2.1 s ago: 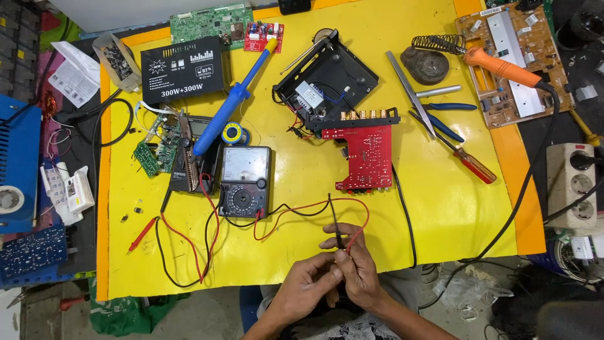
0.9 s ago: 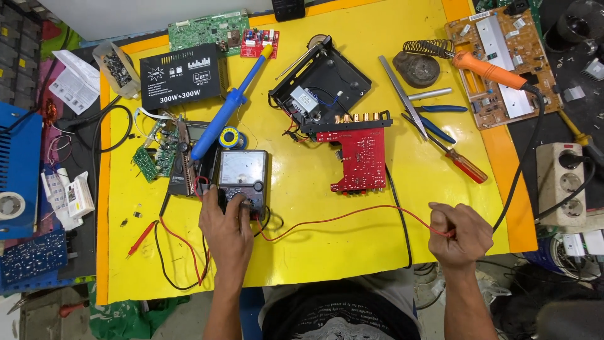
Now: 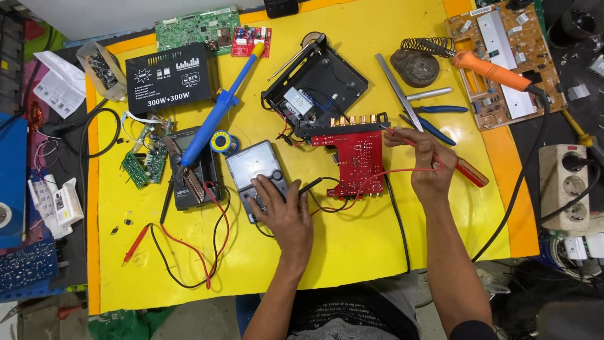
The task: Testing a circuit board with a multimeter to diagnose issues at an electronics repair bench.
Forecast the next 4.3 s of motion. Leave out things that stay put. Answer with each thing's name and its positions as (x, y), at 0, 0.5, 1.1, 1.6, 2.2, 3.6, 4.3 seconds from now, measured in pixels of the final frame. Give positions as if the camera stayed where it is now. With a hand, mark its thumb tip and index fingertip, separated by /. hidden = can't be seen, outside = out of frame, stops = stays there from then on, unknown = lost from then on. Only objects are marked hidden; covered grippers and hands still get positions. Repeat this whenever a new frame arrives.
analog multimeter: (259, 178) (274, 174) stops
red multimeter probe: (396, 138) (405, 153) (439, 149) (451, 162) (389, 164) stops
black multimeter probe: (307, 187) (280, 228) (324, 170) (337, 183) (332, 174) stops
left hand: (304, 192)/(299, 182) (289, 213)/(286, 190) (339, 160)/(338, 147) (358, 178)/(362, 170) (343, 166)/(344, 156) stops
right hand: (424, 137)/(392, 129) (391, 149)/(393, 139) (406, 142)/(399, 147) (454, 163)/(439, 157) (365, 159)/(366, 154) stops

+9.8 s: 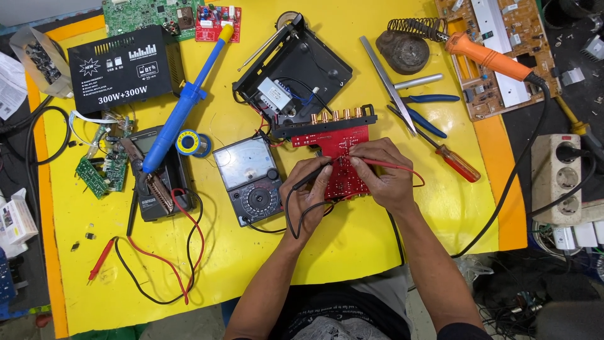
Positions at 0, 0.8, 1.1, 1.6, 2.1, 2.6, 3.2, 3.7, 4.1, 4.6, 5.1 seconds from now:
red multimeter probe: (377, 162) (377, 163) (376, 163) (377, 163) (377, 163) (376, 163) (378, 162) (384, 162) (390, 170) (390, 179) (388, 181)
right hand: (351, 157)/(350, 154) (351, 157)/(351, 155) (351, 157)/(351, 154) (351, 157)/(350, 154) (350, 157)/(349, 154) (350, 157)/(350, 154) (352, 157)/(351, 155) (357, 155)/(355, 151) (362, 159)/(360, 152) (360, 166)/(359, 160) (359, 166)/(358, 161)

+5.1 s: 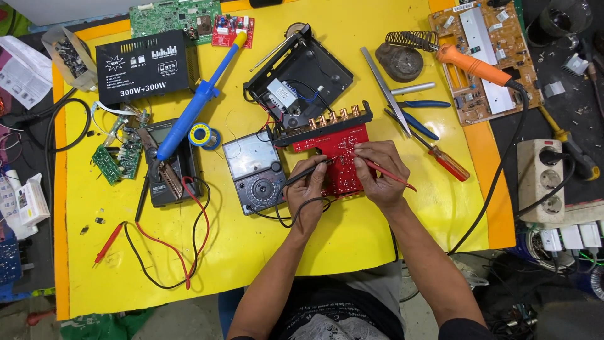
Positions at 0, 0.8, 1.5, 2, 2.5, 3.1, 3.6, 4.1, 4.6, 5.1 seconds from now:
red multimeter probe: (382, 170) (380, 170) (378, 169) (377, 167) (376, 168) (375, 169) (375, 169) (374, 169) (371, 170) (369, 170)
right hand: (356, 156)/(355, 152) (355, 157)/(354, 151) (352, 158)/(352, 153) (351, 157)/(351, 154) (350, 157)/(349, 154) (349, 157)/(348, 154) (349, 157)/(348, 154) (348, 157)/(348, 154) (342, 161)/(342, 159) (342, 160)/(341, 157)

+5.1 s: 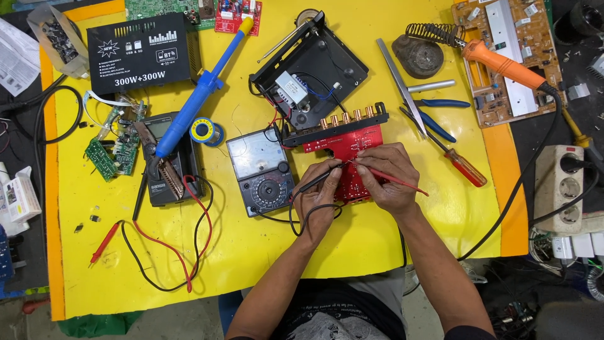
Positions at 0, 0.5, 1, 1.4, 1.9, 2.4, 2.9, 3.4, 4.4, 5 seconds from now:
red multimeter probe: (386, 177) (386, 177) (386, 175) (392, 175) (392, 189) (383, 177) (390, 176) (388, 159) stops
black multimeter probe: (318, 178) (318, 178) (318, 177) (314, 176) (313, 185) (310, 184) (337, 197) (334, 197) stops
left hand: (335, 167)/(337, 159) (335, 168)/(337, 160) (335, 166)/(338, 160) (329, 166)/(335, 162) (331, 172)/(336, 168) (325, 170)/(331, 163) (354, 181)/(335, 158) (347, 180)/(335, 156) stops

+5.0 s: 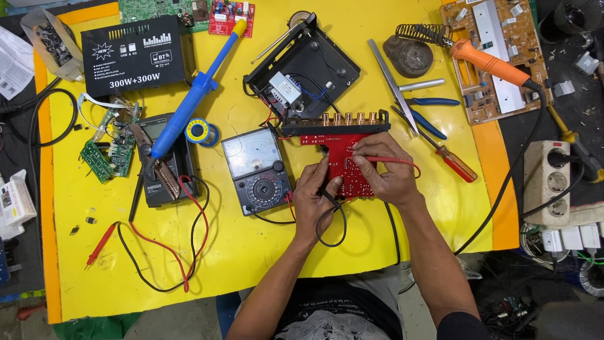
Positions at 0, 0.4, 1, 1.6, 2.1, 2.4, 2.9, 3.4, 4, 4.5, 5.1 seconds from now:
red multimeter probe: (381, 160) (381, 160) (380, 163) (385, 156) (392, 146) (392, 156) (382, 169) (382, 175) (384, 163) (384, 154) (388, 160)
black multimeter probe: (327, 195) (328, 195) (329, 196) (318, 196) (320, 201) (327, 202) (327, 201) (328, 202) (328, 202) (328, 202) (326, 211)
left hand: (339, 178)/(328, 153) (340, 178)/(328, 155) (339, 178)/(328, 155) (326, 175)/(326, 155) (339, 183)/(327, 156) (341, 184)/(332, 157) (341, 183)/(331, 156) (340, 183)/(331, 156) (340, 183)/(331, 156) (340, 183)/(331, 156) (342, 189)/(321, 146)
right hand: (357, 156)/(354, 154) (356, 156)/(354, 154) (355, 158)/(353, 155) (359, 150)/(357, 148) (366, 143)/(363, 142) (367, 153)/(364, 151) (356, 159)/(355, 155) (355, 162)/(355, 157) (359, 156)/(357, 153) stops

